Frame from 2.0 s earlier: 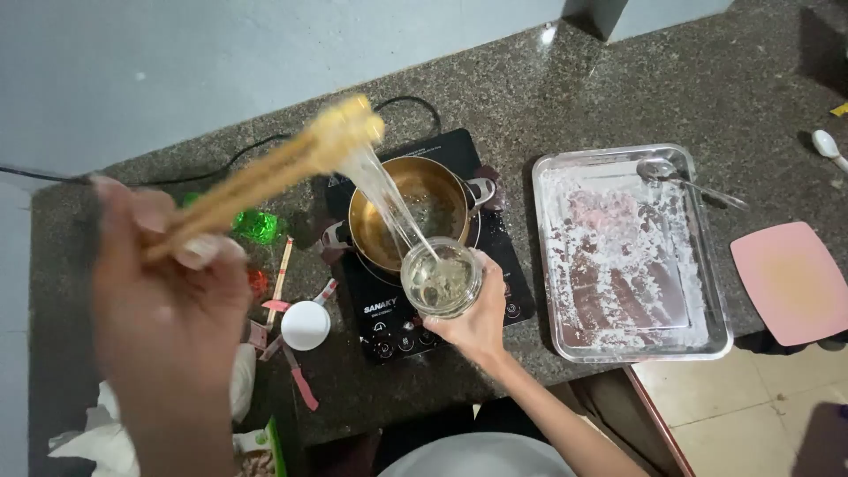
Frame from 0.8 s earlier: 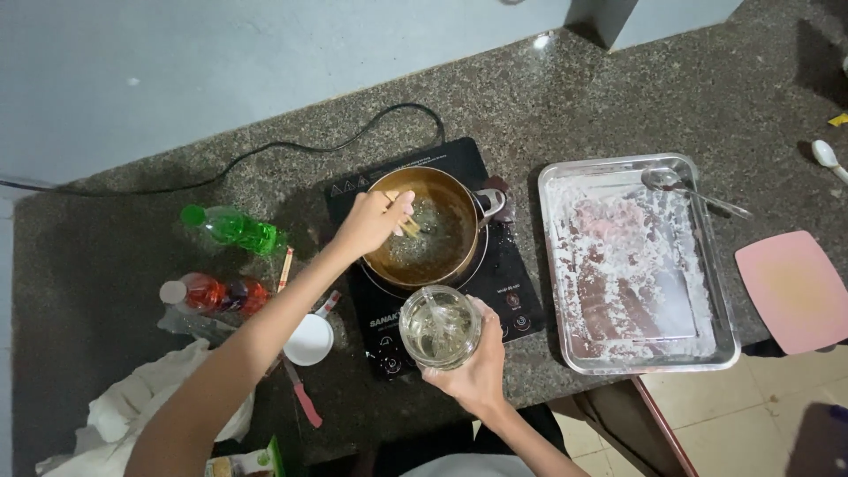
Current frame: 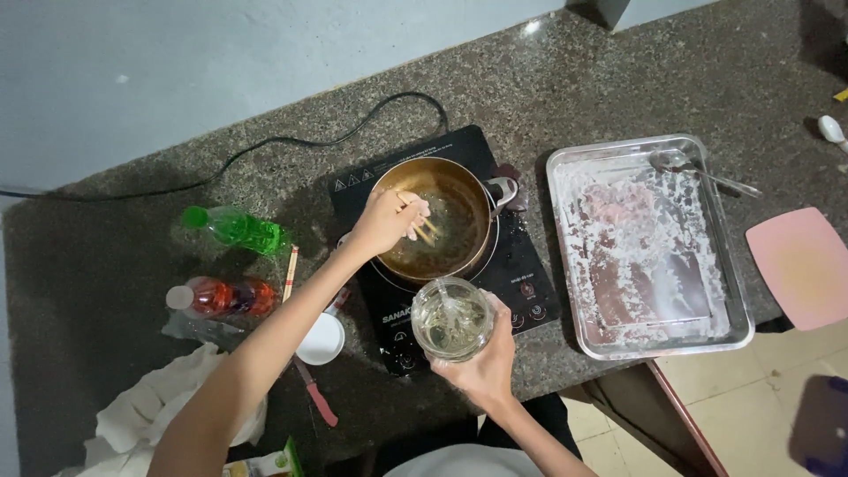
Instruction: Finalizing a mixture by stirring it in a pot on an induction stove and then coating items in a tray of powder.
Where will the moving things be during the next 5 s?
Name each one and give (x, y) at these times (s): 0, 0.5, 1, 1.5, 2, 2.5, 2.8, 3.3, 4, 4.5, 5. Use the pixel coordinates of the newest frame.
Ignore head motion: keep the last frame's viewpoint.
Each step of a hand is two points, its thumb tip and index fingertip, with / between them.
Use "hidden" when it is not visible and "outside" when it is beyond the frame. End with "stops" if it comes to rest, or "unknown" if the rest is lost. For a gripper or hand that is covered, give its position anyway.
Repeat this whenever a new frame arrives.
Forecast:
pair of wooden chopsticks: (417, 223) (417, 221) (409, 204) (435, 229) (407, 216) (421, 223) (408, 208) (416, 219) (423, 228) (402, 223) (439, 213)
clear jar of syrup: (452, 319) (477, 311) (508, 286) (520, 274) (514, 286) (517, 288) (509, 290) (501, 298) (463, 329) (470, 324) (483, 319)
left hand: (417, 201)/(426, 212) (408, 197)/(418, 215) (404, 199)/(411, 196) (422, 201)/(435, 213) (392, 202)/(405, 206) (403, 208)/(420, 207) (404, 190)/(413, 196) (408, 203)/(415, 214) (415, 194)/(424, 214) (406, 196)/(411, 208) (431, 205)/(439, 211)
right hand: (431, 356)/(481, 295) (460, 349)/(507, 288) (486, 322)/(539, 259) (498, 310)/(554, 244) (503, 315)/(550, 250) (496, 320)/(549, 254) (493, 325)/(542, 259) (486, 336)/(530, 270) (457, 368)/(490, 296) (458, 363)/(498, 294) (469, 356)/(511, 290)

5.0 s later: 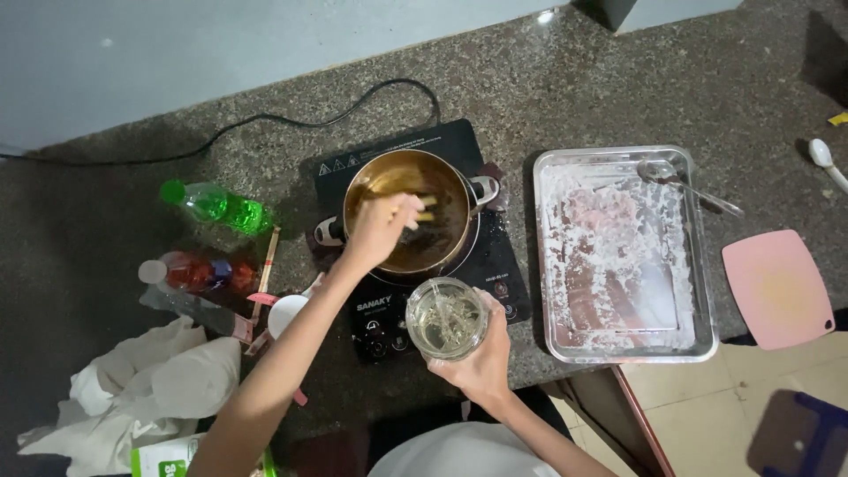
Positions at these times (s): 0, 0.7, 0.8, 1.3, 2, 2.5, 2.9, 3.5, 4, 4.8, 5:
pair of wooden chopsticks: (416, 211) (384, 204) (405, 227) (375, 211) (377, 204) (386, 226) (365, 206) (424, 226) (393, 242) (381, 204) (388, 221)
clear jar of syrup: (447, 319) (464, 307) (466, 306) (475, 299) (475, 299) (486, 301) (482, 301) (475, 296) (482, 293) (492, 285) (493, 282)
left hand: (408, 201)/(416, 207) (376, 191)/(386, 206) (394, 203)/(402, 221) (376, 190)/(385, 210) (373, 184)/(381, 205) (381, 193)/(388, 222) (378, 193)/(386, 194) (414, 210)/(418, 223) (394, 216)/(395, 241) (377, 193)/(385, 210) (385, 200)/(395, 208)
right hand: (428, 355)/(478, 293) (443, 342)/(499, 282) (445, 340)/(499, 281) (450, 332)/(510, 277) (453, 333)/(508, 275) (464, 333)/(517, 281) (463, 332)/(512, 282) (457, 329)/(506, 273) (462, 331)/(513, 266) (469, 322)/(521, 257) (472, 322)/(526, 255)

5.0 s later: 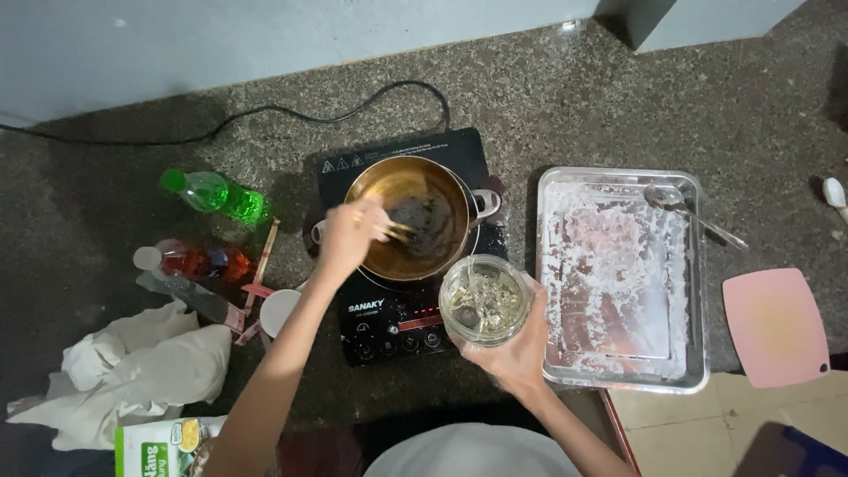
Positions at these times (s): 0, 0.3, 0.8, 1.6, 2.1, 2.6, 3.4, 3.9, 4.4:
pair of wooden chopsticks: (386, 228) (383, 230) (376, 227) (379, 196) (400, 210) (415, 238) (376, 215) (392, 192) (413, 218)
clear jar of syrup: (484, 301) (488, 302) (490, 298) (489, 297) (493, 296) (492, 298) (500, 303) (500, 309) (500, 312)
left hand: (384, 207)/(393, 214) (381, 206)/(389, 210) (374, 201)/(380, 211) (377, 192)/(386, 195) (424, 203)/(425, 214) (420, 223)/(422, 228) (381, 206)/(386, 215) (384, 200)/(395, 202) (400, 212)/(407, 208)
right hand: (459, 339)/(519, 276) (458, 340)/(524, 275) (466, 338)/(533, 276) (465, 338)/(529, 275) (464, 331)/(534, 275) (463, 338)/(536, 276) (476, 341)/(536, 280) (476, 346)/(531, 283) (484, 355)/(527, 284)

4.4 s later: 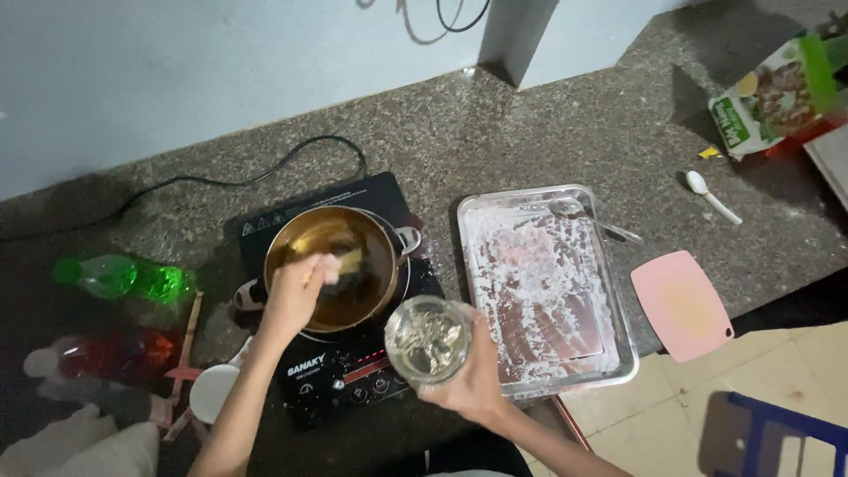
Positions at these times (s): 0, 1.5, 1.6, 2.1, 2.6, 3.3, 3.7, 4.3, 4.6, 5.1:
pair of wooden chopsticks: (337, 266) (352, 277) (314, 300) (299, 254) (342, 277) (332, 276) (320, 269) (314, 278) (301, 267) (342, 281)
clear jar of syrup: (428, 342) (456, 331) (447, 332) (445, 331) (439, 339) (445, 336) stops
left hand: (322, 263)/(330, 257) (349, 266)/(354, 274) (320, 264)/(326, 295) (307, 259)/(311, 256) (337, 280)/(344, 280) (330, 292)/(327, 301) (319, 260)/(328, 259) (322, 287)/(315, 299) (328, 284)/(316, 260) (339, 299)/(350, 288)
right hand: (418, 388)/(451, 310) (442, 371)/(482, 305) (429, 371)/(473, 306) (425, 372)/(472, 305) (418, 381)/(471, 311) (426, 380)/(478, 309) (426, 378)/(479, 308) (425, 372)/(481, 306) stops

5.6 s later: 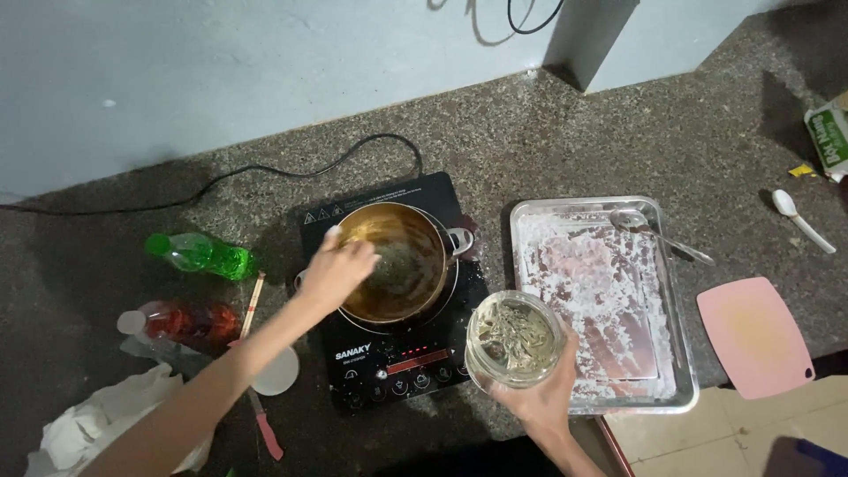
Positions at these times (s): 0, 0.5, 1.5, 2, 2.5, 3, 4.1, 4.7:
pair of wooden chopsticks: (355, 244) (395, 284) (403, 277) (374, 252) (400, 254) (393, 277) (390, 271) (358, 264)
clear jar of syrup: (513, 341) (515, 333) (508, 335) (552, 302) (549, 293) (556, 301) (544, 319) (615, 326)
left hand: (367, 259)/(373, 253) (391, 296)/(390, 305) (398, 280)/(399, 280) (392, 251)/(380, 267) (401, 270)/(400, 269) (396, 280)/(395, 285) (389, 266)/(395, 269) (371, 254)/(376, 260)
right hand: (488, 379)/(555, 315) (491, 377)/(556, 310) (479, 376)/(547, 309) (523, 331)/(586, 293) (518, 325)/(591, 279) (521, 328)/(607, 286) (512, 350)/(598, 303) (577, 336)/(655, 318)

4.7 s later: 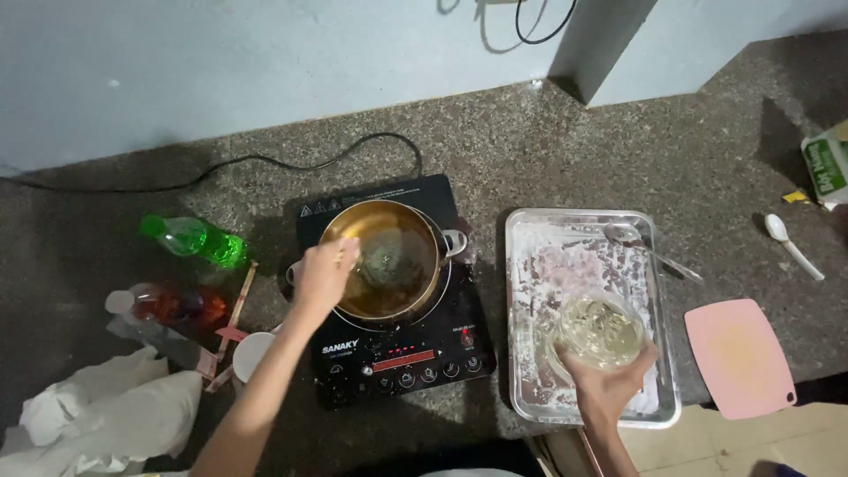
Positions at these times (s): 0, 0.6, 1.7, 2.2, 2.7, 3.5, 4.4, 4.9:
pair of wooden chopsticks: (348, 257) (369, 276) (348, 248) (384, 282) (347, 235) (373, 288) (383, 244) (363, 223)
clear jar of syrup: (598, 335) (550, 334) (546, 329) (547, 319) (540, 314) (537, 322) (533, 316) (396, 371)
left hand: (362, 248)/(367, 254) (373, 271)/(378, 271) (357, 254)/(355, 267) (383, 281)/(387, 280) (368, 250)/(358, 267) (367, 288)/(365, 303) (388, 247)/(391, 248) (368, 227)/(363, 235)
right hand: (560, 343)/(638, 330) (511, 359)/(593, 317) (579, 342)/(539, 307) (577, 326)/(569, 316) (504, 348)/(587, 291) (502, 358)/(590, 303) (498, 354)/(592, 303) (384, 416)/(417, 336)

